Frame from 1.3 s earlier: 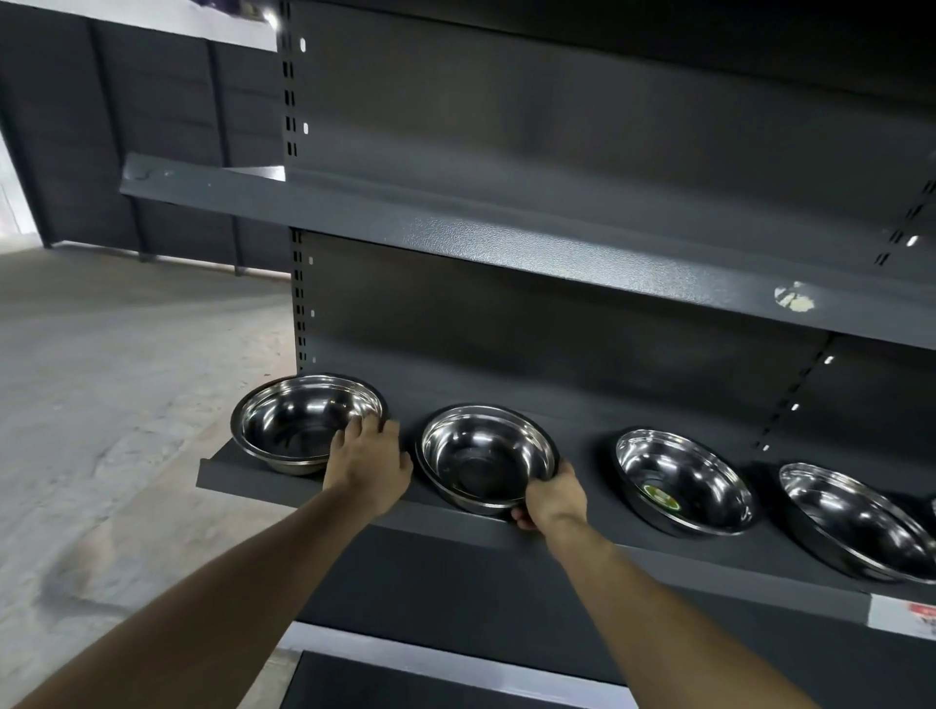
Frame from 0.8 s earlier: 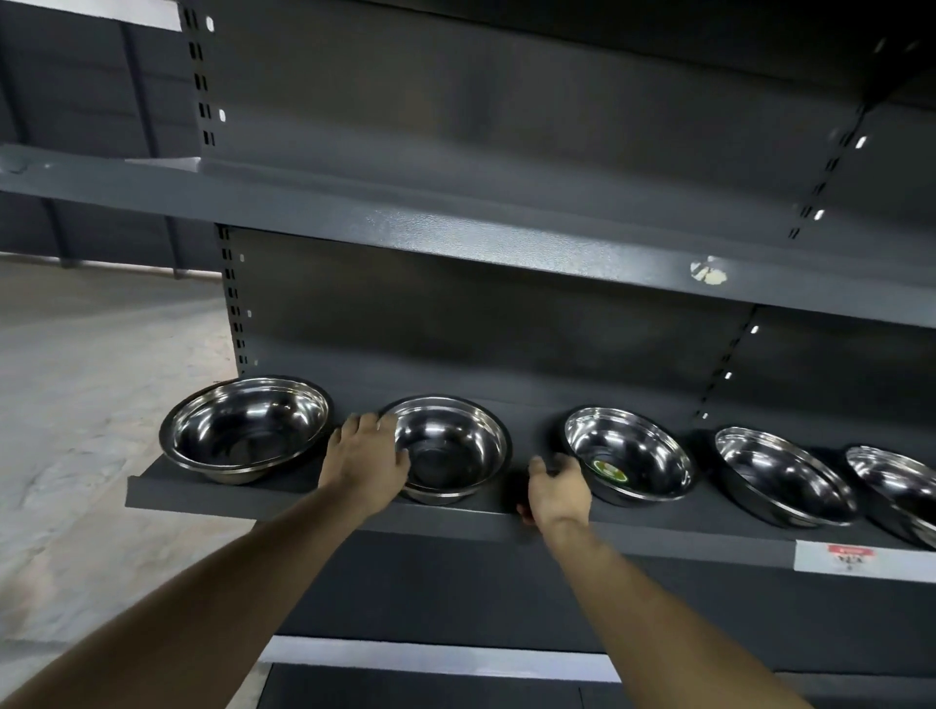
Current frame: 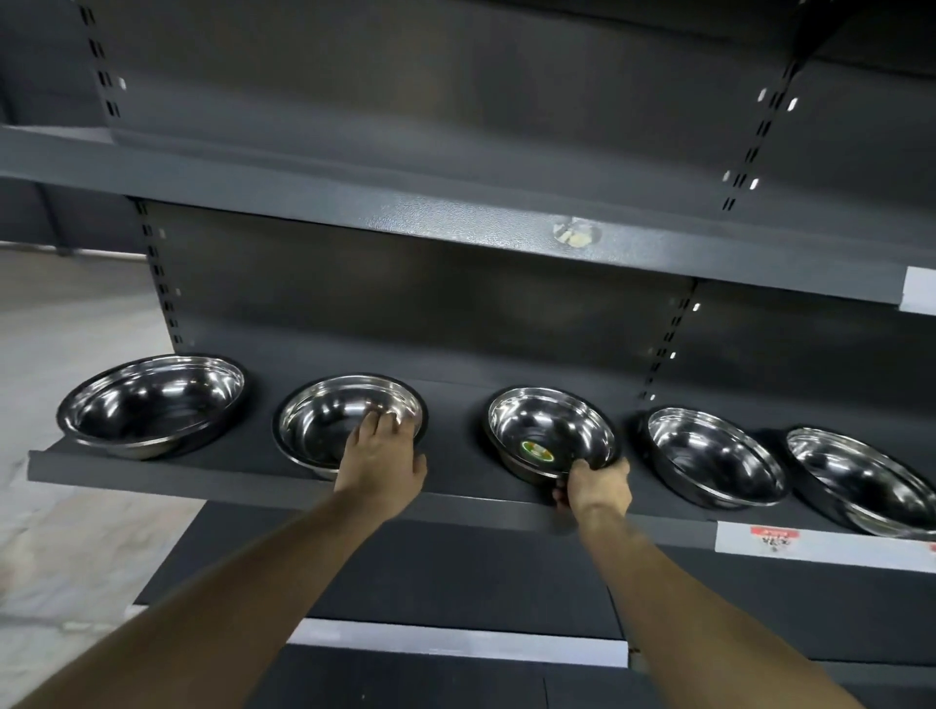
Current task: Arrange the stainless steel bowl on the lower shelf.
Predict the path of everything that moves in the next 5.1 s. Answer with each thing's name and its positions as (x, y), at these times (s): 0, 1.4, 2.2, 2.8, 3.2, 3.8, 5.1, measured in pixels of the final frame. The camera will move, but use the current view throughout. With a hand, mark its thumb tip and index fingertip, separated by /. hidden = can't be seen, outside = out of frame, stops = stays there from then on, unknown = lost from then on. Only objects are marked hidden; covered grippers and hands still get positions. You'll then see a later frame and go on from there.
stainless steel bowl with green sticker: (551, 434) (524, 444) stops
stainless steel bowl: (714, 458) (714, 458) (722, 459) (703, 452) (686, 457) (702, 465) (743, 470)
stainless steel bowl: (861, 481) (861, 481) (861, 481) (861, 481) (861, 481) (861, 481) (825, 474)
left hand: (421, 451)/(409, 410) (425, 486)/(415, 438) (592, 512)/(571, 464) (609, 500)/(584, 451) (607, 492)/(582, 444) (625, 492)/(602, 445) (737, 495)/(713, 446)
right hand: (584, 468)/(608, 459) (565, 476)/(604, 487) (721, 496)/(731, 508) (745, 490)/(746, 496) (733, 496)/(721, 493) (751, 503)/(742, 499) (898, 518)/(893, 525)

